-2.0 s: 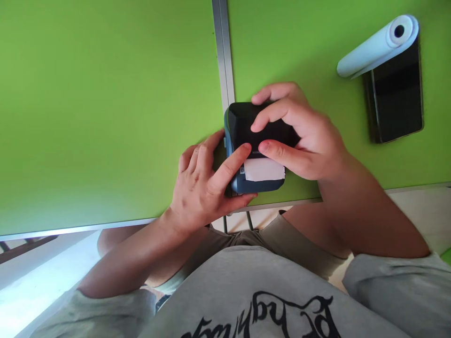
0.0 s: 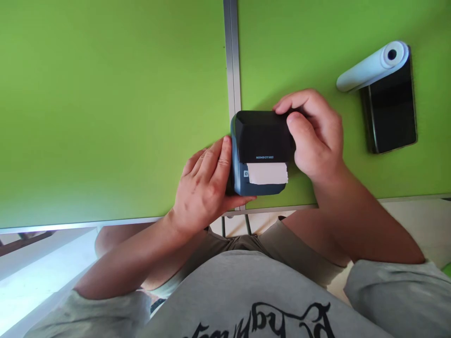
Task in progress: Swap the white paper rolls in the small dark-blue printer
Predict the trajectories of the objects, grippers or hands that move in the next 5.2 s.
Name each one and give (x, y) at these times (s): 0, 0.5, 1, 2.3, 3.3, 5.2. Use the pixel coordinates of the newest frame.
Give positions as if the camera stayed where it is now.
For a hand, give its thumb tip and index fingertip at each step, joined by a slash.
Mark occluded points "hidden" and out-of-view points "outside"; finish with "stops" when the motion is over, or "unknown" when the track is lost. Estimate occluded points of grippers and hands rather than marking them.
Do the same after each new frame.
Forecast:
thin white paper roll with wide black core: (268, 174) (268, 174) (268, 174) (268, 174) (365, 95) (328, 78)
right hand: (286, 113)/(274, 121) (282, 116)/(268, 118) (281, 123)/(268, 116) (263, 127)/(263, 131) (390, 84)/(344, 77) (371, 80)/(441, 2)

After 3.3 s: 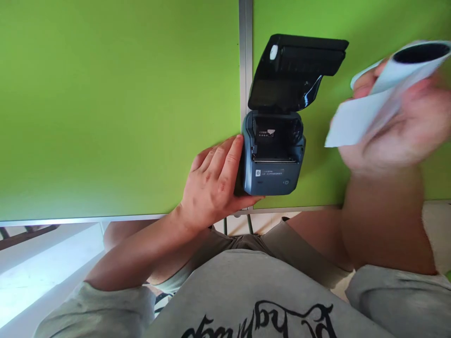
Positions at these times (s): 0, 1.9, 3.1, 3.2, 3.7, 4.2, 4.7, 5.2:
thin white paper roll with wide black core: (391, 92) (338, 85) stops
thick white paper roll with narrow core: (363, 76) (363, 76) (328, 128) (301, 137) (299, 121) (286, 128) (273, 149) (271, 153)
left hand: (266, 195)/(243, 138) (268, 197)/(245, 137) (265, 193)/(246, 133) (265, 193)/(246, 133) (264, 190)/(249, 131) (264, 191)/(243, 135) (258, 187)/(262, 145) (255, 186)/(266, 163)
right hand: (418, 81)/(366, 73) (390, 78)/outside (287, 140)/(295, 114) (280, 141)/(285, 124) (289, 130)/(297, 122) (286, 137)/(289, 139) (288, 157)/(296, 167) (318, 119)/(354, 51)

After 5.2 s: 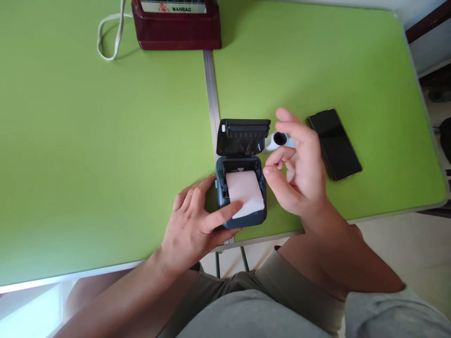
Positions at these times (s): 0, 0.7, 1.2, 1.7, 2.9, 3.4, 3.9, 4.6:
thick white paper roll with narrow core: (244, 190) (248, 207) (248, 206) (248, 206) (248, 206) (248, 206) (248, 206) (247, 184)
left hand: (235, 220)/(239, 200) (235, 221)/(241, 198) (237, 222)/(238, 189) (238, 220)/(236, 190) (244, 229)/(223, 176) (245, 227)/(222, 178) stops
right hand: (265, 168)/(270, 134) (255, 169)/(288, 195) (242, 180)/(286, 190) (243, 181)/(286, 190) (251, 175)/(286, 188) (260, 198)/(301, 194) (253, 163)/(269, 170) (250, 176)/(239, 171)

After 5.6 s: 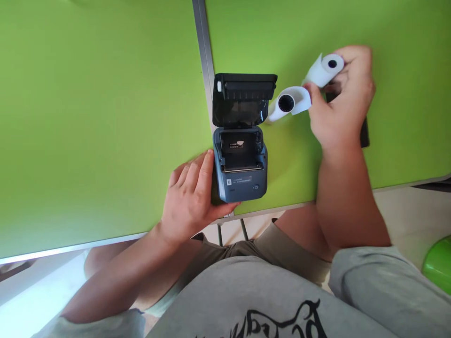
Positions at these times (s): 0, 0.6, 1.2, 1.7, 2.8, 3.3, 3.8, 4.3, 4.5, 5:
thin white paper roll with wide black core: (285, 104) (285, 104) (307, 92) (243, 144) (240, 162) (244, 164) (245, 177) stops
left hand: (240, 200)/(217, 147) (240, 199)/(217, 147) (241, 201)/(215, 149) (241, 201)/(215, 150) (235, 200)/(237, 174) (233, 199)/(240, 177) (235, 198)/(234, 165) (235, 197)/(234, 163) (237, 197)/(231, 159) (244, 203)/(217, 149)

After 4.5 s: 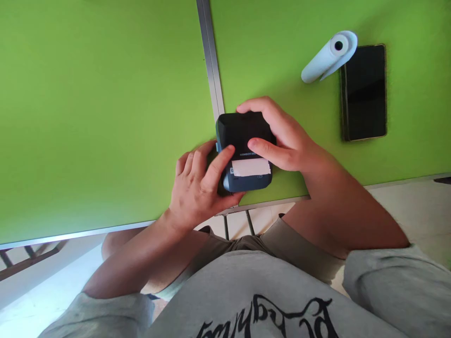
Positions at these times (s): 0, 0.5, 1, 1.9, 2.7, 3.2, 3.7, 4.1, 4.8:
thin white paper roll with wide black core: (251, 167) (251, 167) (251, 167) (251, 167) (251, 167) (247, 147) (375, 67) (301, 97) (282, 99)
left hand: (241, 189)/(234, 148) (248, 194)/(220, 139) (246, 193)/(221, 139) (246, 192)/(219, 141) (247, 192)/(219, 139) (247, 193)/(218, 141) (243, 192)/(228, 143) (241, 191)/(239, 157) (242, 191)/(238, 157)
right hand: (247, 145)/(234, 119) (244, 149)/(236, 118) (243, 149)/(237, 121) (241, 169)/(229, 126) (257, 116)/(259, 122) (247, 145)/(237, 137) (378, 58)/(324, 51) (284, 100)/(292, 103) (275, 110)/(285, 77)

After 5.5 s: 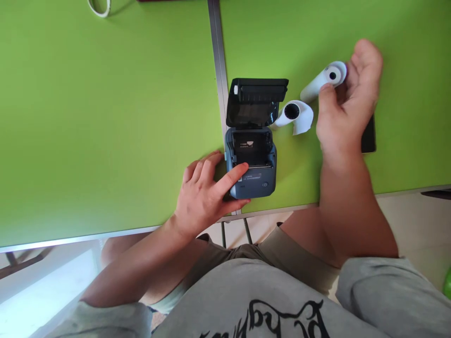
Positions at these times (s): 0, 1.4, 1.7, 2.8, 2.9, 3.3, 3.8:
thick white paper roll with narrow core: (323, 83) (317, 112) (259, 139) (254, 161) (254, 161) (253, 162) (256, 177)
left hand: (245, 196)/(243, 164) (245, 196)/(244, 164) (247, 198)/(244, 164) (243, 197)/(253, 175) stops
right hand: (324, 97)/(354, 46) (305, 143)/(353, 92) (257, 148)/(261, 143) unknown

